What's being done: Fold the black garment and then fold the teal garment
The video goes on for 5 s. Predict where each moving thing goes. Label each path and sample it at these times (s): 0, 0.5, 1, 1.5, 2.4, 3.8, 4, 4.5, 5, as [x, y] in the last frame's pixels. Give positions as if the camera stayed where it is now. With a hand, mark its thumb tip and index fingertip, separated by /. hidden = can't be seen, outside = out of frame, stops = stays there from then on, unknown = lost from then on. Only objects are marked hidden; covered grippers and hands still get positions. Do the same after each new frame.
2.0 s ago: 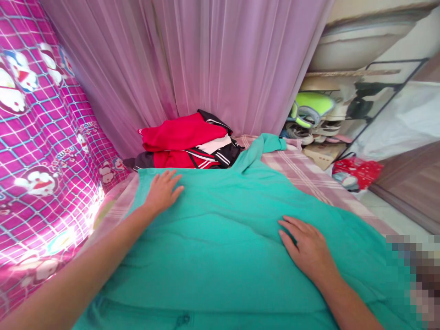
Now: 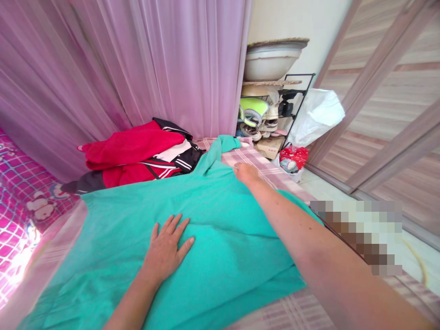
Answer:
teal long-sleeved garment: [199, 247] [204, 248] [199, 245] [196, 249] [204, 249] [190, 240] [187, 239] [197, 238] [193, 240]
right hand: [234, 169]/[236, 168] [227, 170]/[230, 167] [242, 188]/[245, 180] [206, 205]/[207, 195] [238, 222]/[235, 209] [264, 210]/[265, 198] [263, 210]/[264, 198] [256, 233]/[253, 217] [256, 232]/[253, 217]

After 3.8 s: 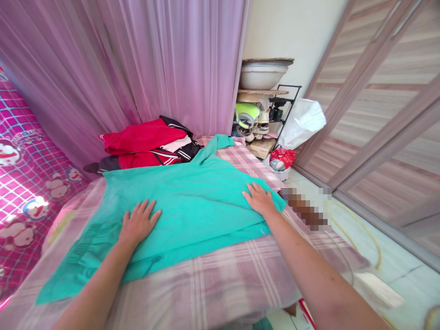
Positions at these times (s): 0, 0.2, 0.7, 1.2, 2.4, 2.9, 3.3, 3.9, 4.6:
left hand: [158, 213]/[154, 202] [158, 212]/[154, 201] [156, 211]/[155, 203] [141, 234]/[139, 222] [134, 236]/[136, 225] [144, 248]/[148, 237] [150, 252]/[151, 234] [153, 234]/[152, 225] [191, 196]/[190, 197]
right hand: [244, 192]/[247, 185] [243, 192]/[247, 185] [236, 207]/[236, 198] [236, 206]/[236, 198] [241, 205]/[237, 200] [252, 213]/[256, 211] [254, 210]/[256, 210] [252, 212]/[249, 210] [253, 217]/[245, 212]

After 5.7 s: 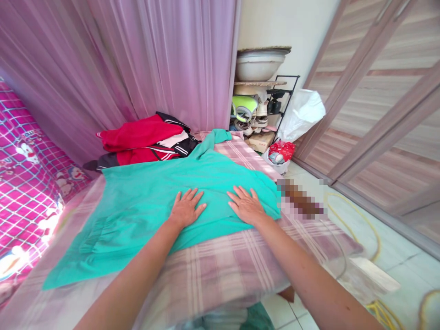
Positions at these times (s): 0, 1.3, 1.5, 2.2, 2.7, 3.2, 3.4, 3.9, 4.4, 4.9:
teal long-sleeved garment: [182, 204] [174, 209] [175, 211] stops
left hand: [205, 204]/[203, 192] [153, 233]/[155, 218] [161, 224]/[161, 210] [161, 226]/[158, 209] [134, 230]/[131, 217] [140, 223]/[133, 212] stops
right hand: [229, 202]/[227, 193] [259, 197]/[256, 192] [233, 193]/[232, 182] [236, 203]/[236, 192] stops

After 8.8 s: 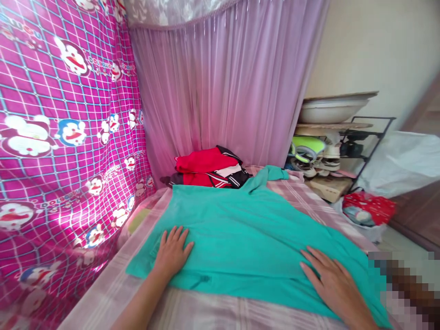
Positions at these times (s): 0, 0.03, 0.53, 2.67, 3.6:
teal long-sleeved garment: [244, 242] [244, 242] [244, 242] [236, 227] [240, 248]
left hand: [191, 243]/[188, 230] [191, 243]/[188, 230] [191, 243]/[188, 231] [181, 208]/[186, 209] [182, 226]/[185, 223]
right hand: [302, 265]/[298, 252] [302, 265]/[298, 252] [301, 255]/[295, 243] [300, 209]/[297, 208] [304, 222]/[300, 226]

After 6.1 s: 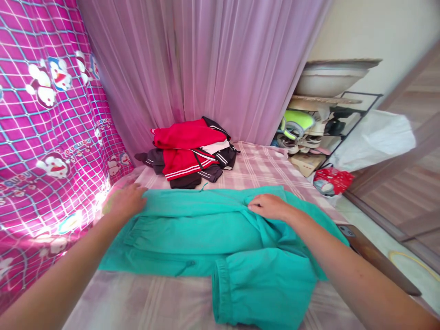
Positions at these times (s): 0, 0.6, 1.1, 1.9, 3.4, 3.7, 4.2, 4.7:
teal long-sleeved garment: [223, 234] [226, 236] [222, 230] [220, 219] [226, 216] [230, 216] [222, 215] [221, 218]
left hand: [149, 197]/[151, 190] [174, 193]/[172, 187] [161, 179]/[157, 178] [185, 191]/[182, 180] [173, 173]/[167, 168] [155, 145]/[151, 142] [162, 162]/[159, 160] [228, 211]/[227, 210]
right hand: [248, 202]/[248, 207] [258, 191]/[257, 186] [278, 191]/[278, 186] [270, 191]/[272, 188] [279, 213]/[275, 197] [286, 198]/[274, 196] [269, 188]/[264, 183] [269, 180]/[267, 179]

